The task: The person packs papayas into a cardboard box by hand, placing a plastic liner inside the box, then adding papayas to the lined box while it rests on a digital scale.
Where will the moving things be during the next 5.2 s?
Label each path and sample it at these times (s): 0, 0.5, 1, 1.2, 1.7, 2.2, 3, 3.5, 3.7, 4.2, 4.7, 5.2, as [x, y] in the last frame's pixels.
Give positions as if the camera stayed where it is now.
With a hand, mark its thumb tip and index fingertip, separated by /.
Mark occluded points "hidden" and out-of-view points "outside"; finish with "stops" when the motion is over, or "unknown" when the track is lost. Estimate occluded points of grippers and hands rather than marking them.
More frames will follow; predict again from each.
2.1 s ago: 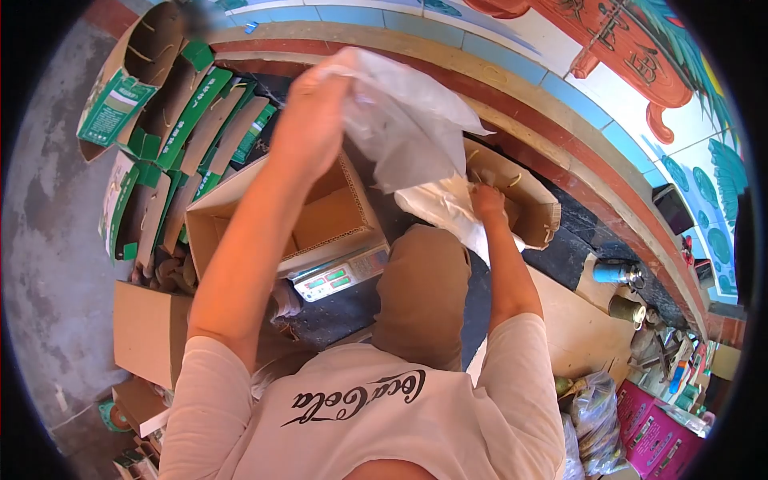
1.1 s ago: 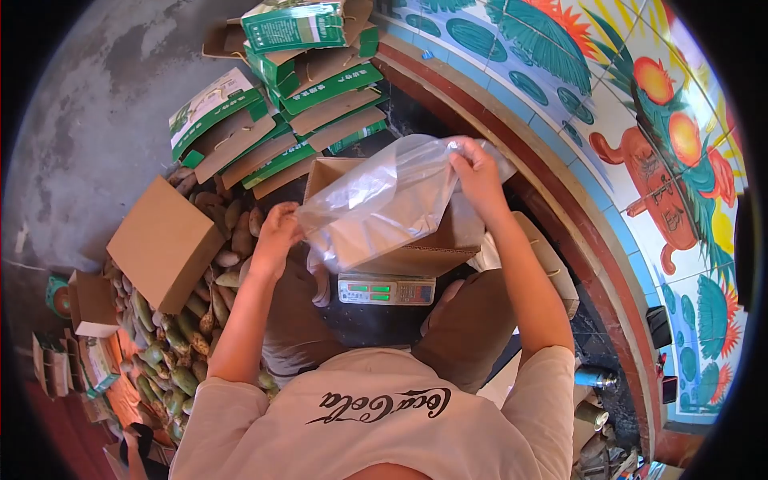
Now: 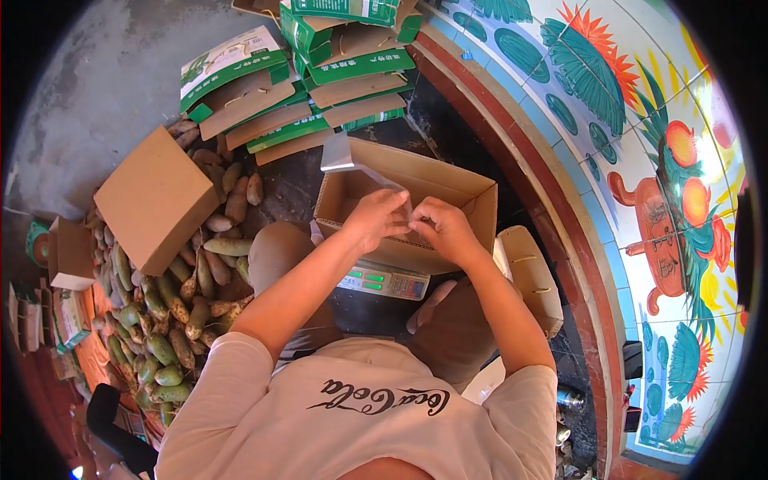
clear plastic liner bag: [386, 192] [392, 208] [392, 213] [398, 217] [399, 220] [400, 200] [401, 192] [400, 150] [492, 72] [426, 200] [420, 200] [427, 213]
left hand: [404, 191]/[406, 196] [405, 201]/[404, 208] [405, 206]/[399, 214] [402, 203]/[396, 213] [404, 212]/[401, 209] [364, 209]/[368, 193] [360, 141]/[353, 123] [253, 73]/[243, 65] outside [295, 139]/[309, 119] [347, 126]/[347, 119] [404, 205]/[409, 204]
right hand: [415, 226]/[419, 221] [427, 238]/[430, 232] [417, 225]/[425, 217] [416, 221]/[424, 221] [413, 216]/[421, 223] [452, 165]/[449, 170] [459, 147]/[473, 134] [533, 156]/[536, 144] [660, 161]/[674, 145] [577, 198]/[568, 188] [543, 185]/[534, 178] [434, 182]/[430, 175]

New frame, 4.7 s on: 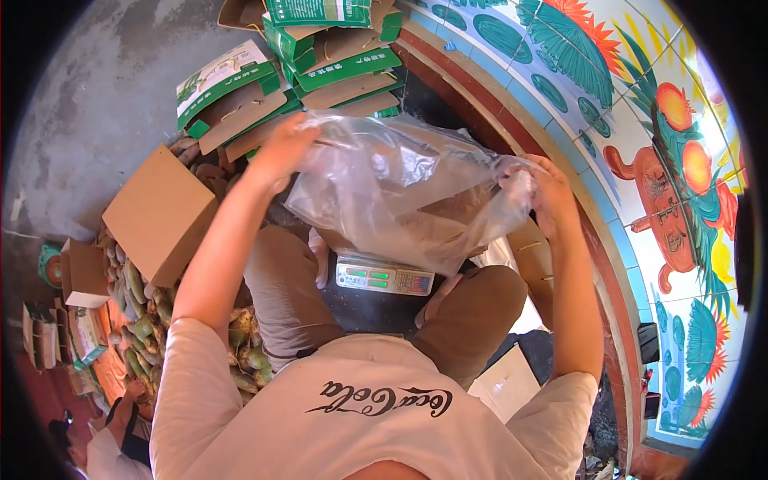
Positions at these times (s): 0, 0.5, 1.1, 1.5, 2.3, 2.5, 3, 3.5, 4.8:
clear plastic liner bag: [402, 190] [422, 206] [397, 199] [396, 193] [381, 188] [384, 193] [367, 176] [394, 187] [399, 197]
left hand: [324, 126]/[326, 120] [399, 200]/[406, 199] [370, 171]/[368, 168] [367, 174]/[370, 169] [327, 138]/[326, 141] [326, 136]/[328, 138] [313, 134]/[314, 132] [444, 171]/[446, 164] [440, 192]/[435, 189]
right hand: [529, 163]/[519, 157] [425, 174]/[422, 168] [477, 185]/[481, 173] [363, 163]/[355, 139] [339, 151]/[340, 159] [340, 154]/[336, 164] [374, 162]/[386, 153] [453, 191]/[449, 187] [491, 198]/[496, 199]

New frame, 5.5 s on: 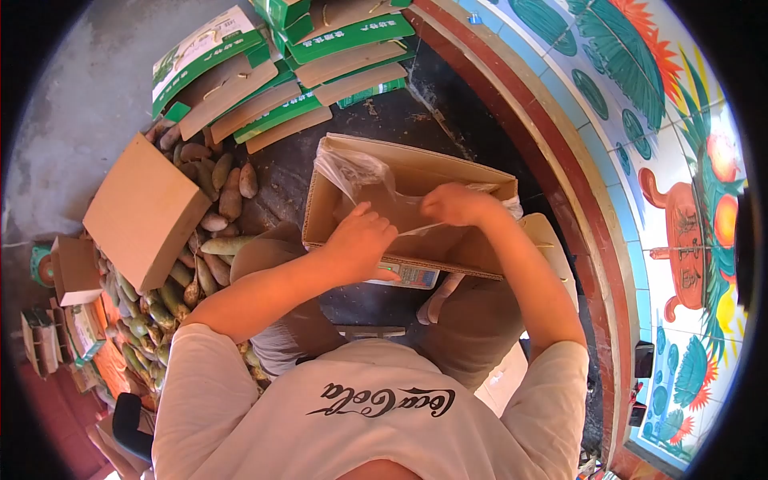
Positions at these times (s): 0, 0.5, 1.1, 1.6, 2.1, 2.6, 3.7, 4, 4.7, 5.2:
clear plastic liner bag: [396, 202] [392, 222] [400, 221] [399, 208] [379, 183] [390, 212] stops
open brown cardboard box: [410, 206] [411, 232] [415, 230] [419, 218] [397, 203] [411, 206] stops
plump green papaya with a mottled end: hidden hidden hidden hidden [169, 359] [169, 359] [150, 366] [135, 332] [164, 280] [168, 257]
left hand: [393, 274]/[387, 239] [383, 277]/[386, 268] [384, 271]/[385, 264] [390, 260]/[391, 254] [393, 258]/[394, 250] [231, 301]/[216, 289] [152, 363]/[139, 371] [122, 358]/[120, 341] [123, 301]/[123, 288] [128, 282]/[127, 282]
right hand: [431, 215]/[424, 218] [419, 227]/[419, 221] [385, 249]/[383, 247] [432, 245]/[434, 244] [397, 221]/[399, 222] [383, 271]/[378, 244] [342, 260]/[331, 234] [197, 318]/[158, 300] [198, 305]/[171, 258] [197, 290]/[200, 250]

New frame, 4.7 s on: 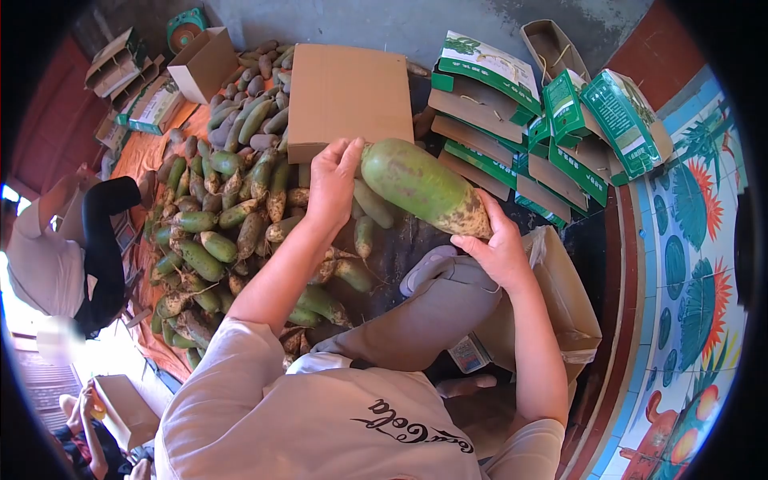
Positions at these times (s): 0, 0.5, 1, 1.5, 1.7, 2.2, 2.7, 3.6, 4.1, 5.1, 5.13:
clear plastic liner bag: [562, 306] [562, 306] [562, 306] [562, 306] [562, 306] [534, 301] [527, 288] [545, 281] stops
open brown cardboard box: [540, 310] [540, 310] [540, 310] [540, 310] [540, 310] [530, 310] [523, 305] [534, 300] stops
plump green papaya with a mottled end: [422, 186] [466, 185] [524, 215] [566, 235] [585, 272] [501, 287] hidden hidden hidden hidden hidden
left hand: [358, 144]/[369, 138] [403, 147]/[403, 146] [491, 142]/[495, 158] [548, 182]/[545, 181] [535, 224]/[529, 218] [506, 322]/[508, 319] [511, 327]/[512, 321] [309, 303]/[313, 279] [313, 302]/[308, 279] [310, 317]/[315, 290] [310, 316]/[312, 291]
right hand: [453, 239]/[471, 190] [506, 240]/[496, 214] [558, 262]/[546, 253] [587, 281]/[577, 269] [600, 307]/[596, 299] [503, 294]/[510, 296] [487, 311]/[495, 310] [546, 299]/[546, 294] [543, 293]/[546, 284] [500, 262]/[499, 250] [501, 261]/[500, 248]

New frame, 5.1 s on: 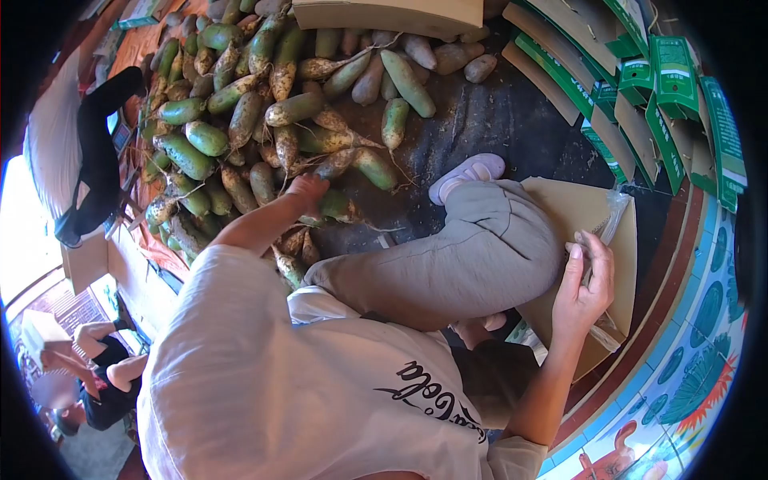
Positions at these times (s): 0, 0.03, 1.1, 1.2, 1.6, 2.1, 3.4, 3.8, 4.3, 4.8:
long green papaya with a stringy end: [330, 203] [329, 202] [363, 119] [362, 115] [365, 111] [419, 63] [542, 29] [549, 68] [565, 74] [677, 176]
left hand: [314, 219]/[324, 185] [315, 219]/[320, 186] [336, 158]/[342, 85] [333, 155]/[339, 78] [334, 142]/[347, 66] [261, 34]/[306, 22] outside outside outside [613, 159]/[635, 127]
right hand: [580, 249]/[585, 231] [581, 247]/[587, 229] [418, 102]/[439, 72] [415, 109]/[439, 85] [438, 95]/[452, 35] [467, 122]/[493, 33] [564, 110]/[571, 60] [602, 98]/[573, 79] [588, 124]/[607, 81] [673, 234]/[711, 213]

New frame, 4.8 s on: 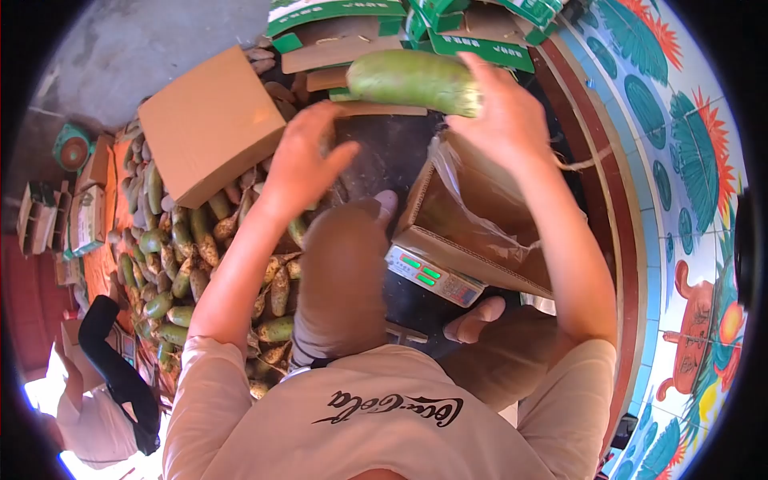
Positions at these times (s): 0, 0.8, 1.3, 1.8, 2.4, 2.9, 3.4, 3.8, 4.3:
clear plastic liner bag: [480, 216] [476, 214] [474, 214] [471, 214] [479, 213] [492, 224] [499, 224] [486, 213] [487, 231]
open brown cardboard box: [486, 216] [485, 222] [484, 222] [484, 226] [485, 219] [489, 216] [494, 217] [485, 229] [477, 232]
long green papaya with a stringy end: [414, 82] [491, 188] [440, 220] [429, 237] [447, 225] hidden hidden hidden hidden
left hand: [343, 146]/[337, 110] [448, 259]/[453, 250] [450, 266]/[456, 258] [446, 263]/[452, 248] [444, 255]/[447, 253] [449, 248]/[449, 247] [456, 251]/[461, 249] [450, 253]/[456, 242] [229, 336]/[226, 332]
right hand: [462, 115]/[466, 57] [520, 199]/[520, 176] [457, 236]/[462, 215] [436, 247]/[447, 242] [474, 230]/[489, 236] [504, 285]/[506, 255] [513, 284]/[512, 268] [516, 284]/[519, 264] [520, 275]/[532, 258]

